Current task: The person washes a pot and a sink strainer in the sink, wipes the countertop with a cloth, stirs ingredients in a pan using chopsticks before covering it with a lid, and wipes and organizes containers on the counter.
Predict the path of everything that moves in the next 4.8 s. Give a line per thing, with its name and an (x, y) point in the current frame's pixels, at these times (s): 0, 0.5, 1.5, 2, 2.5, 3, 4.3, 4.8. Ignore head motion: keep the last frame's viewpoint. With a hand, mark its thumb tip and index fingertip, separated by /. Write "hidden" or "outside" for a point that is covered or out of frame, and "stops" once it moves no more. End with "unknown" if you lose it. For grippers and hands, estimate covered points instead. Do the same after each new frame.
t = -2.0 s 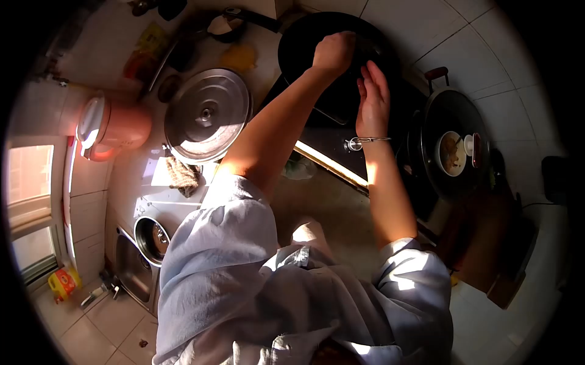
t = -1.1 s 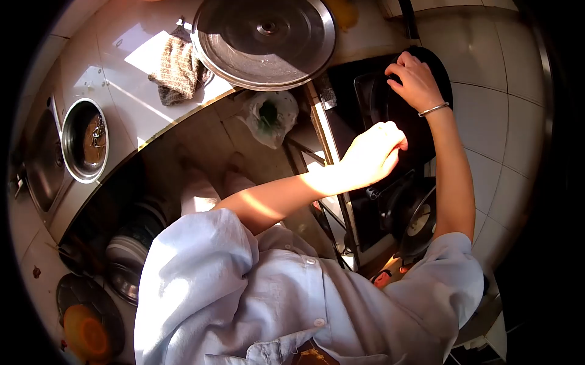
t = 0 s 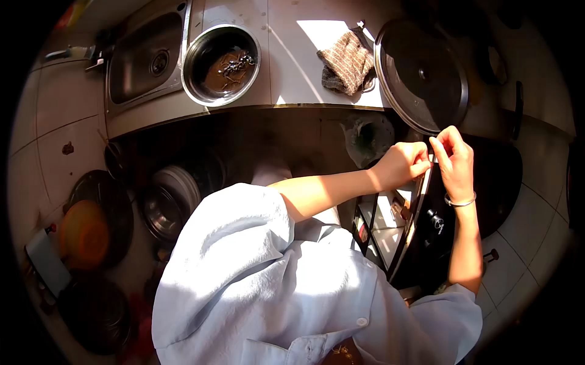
stainless steel bowl: (220, 66) (223, 69) (288, 74) (433, 166) (465, 214) (470, 206) (475, 205) (480, 210)
bunch of dark soaked spices: (237, 65) hidden hidden (432, 186) (482, 217) (489, 210) hidden hidden
left hand: (427, 164)/(421, 165) (184, 82)/(174, 72) (235, 93)/(237, 67) (407, 191)/(418, 154) (458, 223)/(468, 195) (466, 209)/(471, 179) (470, 218)/(475, 191) (478, 220)/(483, 198)
right hand: (433, 137)/(440, 144) (226, 74)/(219, 61) (280, 66)/(263, 46) (434, 206)/(443, 184) (495, 222)/(498, 213) (498, 221)/(506, 209) (497, 206)/(502, 198) (492, 214)/(499, 199)

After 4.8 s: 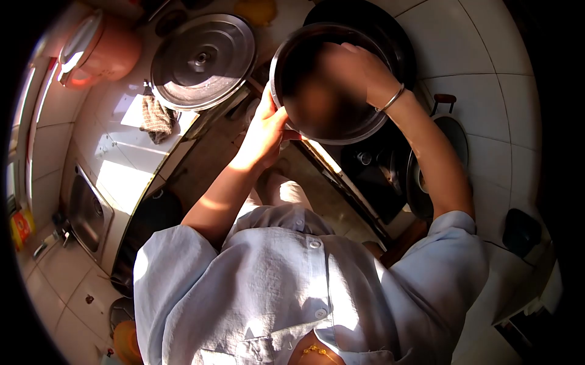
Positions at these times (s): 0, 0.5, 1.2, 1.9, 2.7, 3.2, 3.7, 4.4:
stainless steel bowl: (331, 84) (329, 86) (325, 86) (321, 85) (316, 87) (315, 87) (315, 87) (285, 88)
left hand: (296, 101)/(290, 78) (292, 109)/(283, 79) (289, 110)/(278, 80) (285, 114)/(276, 80) (279, 111)/(269, 81) (282, 108)/(273, 82) (279, 110)/(271, 84) (246, 119)/(241, 99)
right hand: (331, 72)/(320, 54) (372, 51)/(376, 45) (323, 86)/(318, 81) (357, 73)/(337, 61) (385, 58)/(384, 45) (332, 74)/(330, 71) (321, 73)/(316, 66) (390, 60)/(382, 54)

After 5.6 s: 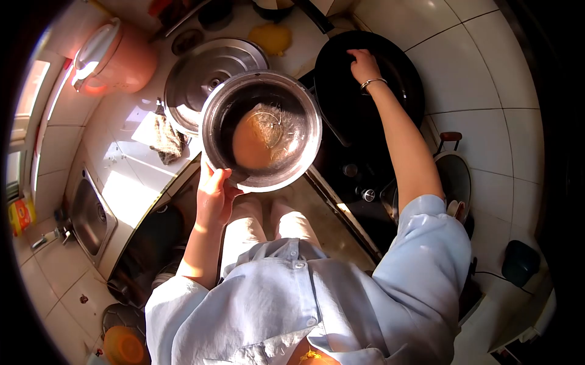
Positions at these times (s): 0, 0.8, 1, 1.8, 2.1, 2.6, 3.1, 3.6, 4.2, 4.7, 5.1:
stainless steel bowl: (261, 131) (257, 131) (261, 131) (113, 207) (87, 206) (72, 227) (97, 211) (83, 221) stops
left hand: (225, 168)/(218, 144) (223, 169)/(217, 149) (226, 167)/(222, 148) (110, 231)/(113, 222) (93, 224)/(94, 215) (90, 222)/(90, 217) (85, 231)/(90, 224) (66, 242)/(68, 236) (67, 244)/(70, 237) (75, 219)/(76, 215) (73, 209)/(77, 203)
right hand: (354, 61)/(346, 52) (382, 98)/(375, 94) (392, 97)/(390, 91) (127, 193)/(126, 181) (88, 209)/(81, 193) (79, 214)/(67, 217) (99, 203)/(98, 192) (65, 239)/(65, 238) (64, 246)/(63, 244) (83, 209)/(82, 208) (84, 208)/(84, 214)

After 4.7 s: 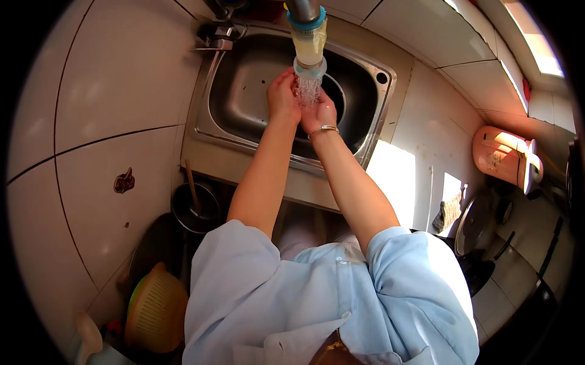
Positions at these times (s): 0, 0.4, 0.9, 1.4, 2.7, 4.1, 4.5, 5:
stainless steel bowl: (324, 99) (324, 99) (318, 107) (302, 107) (294, 103) (315, 99) (339, 103) (316, 133)
left hand: (287, 70)/(292, 68) (320, 70)/(319, 67) (273, 71)/(277, 70) (278, 112)/(279, 97) (266, 93)/(286, 92) (265, 98)/(275, 98) (300, 90)/(303, 82) (301, 95)/(289, 89)
right hand: (315, 85)/(307, 76) (315, 87)/(299, 85) (313, 115)/(313, 94) (311, 128)/(308, 112) (299, 124)/(294, 117) (353, 87)/(346, 84) (363, 94)/(356, 88) (309, 124)/(302, 114)

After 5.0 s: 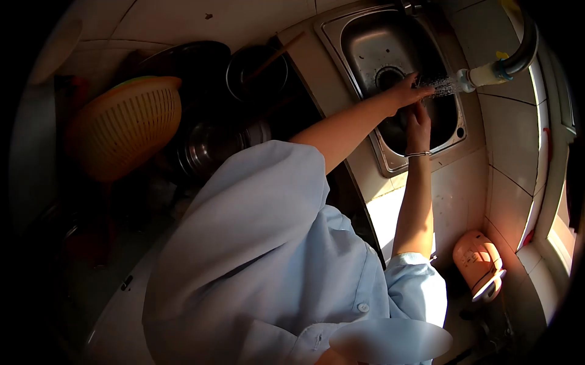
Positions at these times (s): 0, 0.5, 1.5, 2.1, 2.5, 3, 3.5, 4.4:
stainless steel bowl: (409, 117) (420, 89) (421, 91) (420, 93) (435, 106) (438, 144) (208, 155) (220, 143)
left hand: (431, 87)/(418, 76) (386, 69)/(384, 66) (367, 77)/(382, 61) (377, 77)/(377, 77) (390, 105)/(393, 103) (397, 150)/(399, 144) (202, 177)/(200, 172) (404, 85)/(407, 80)
right hand: (410, 107)/(408, 97) (385, 105)/(384, 88) (441, 106)/(426, 92) (427, 116)/(438, 106) (450, 115)/(453, 112) (476, 153)/(470, 140) (247, 153)/(242, 132) (417, 100)/(410, 89)

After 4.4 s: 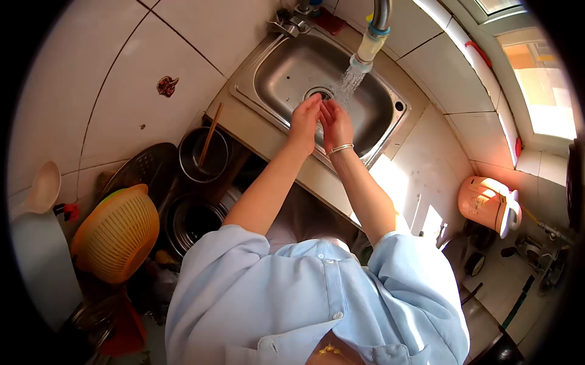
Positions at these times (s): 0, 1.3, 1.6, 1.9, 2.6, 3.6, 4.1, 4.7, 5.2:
left hand: (317, 102)/(319, 95) (287, 36)/(282, 33) (280, 19)/(280, 16) (295, 105)/(292, 93) (309, 98)/(310, 95) (314, 101)/(316, 98) (312, 111)/(314, 111) (312, 119)/(318, 122) (302, 99)/(304, 97)
right hand: (338, 106)/(328, 101) (308, 46)/(296, 41) (297, 31)/(287, 24) (307, 114)/(314, 102) (399, 147)/(403, 142) (326, 102)/(319, 93) (328, 105)/(322, 99) (330, 100)/(320, 96) (321, 98)/(320, 93)

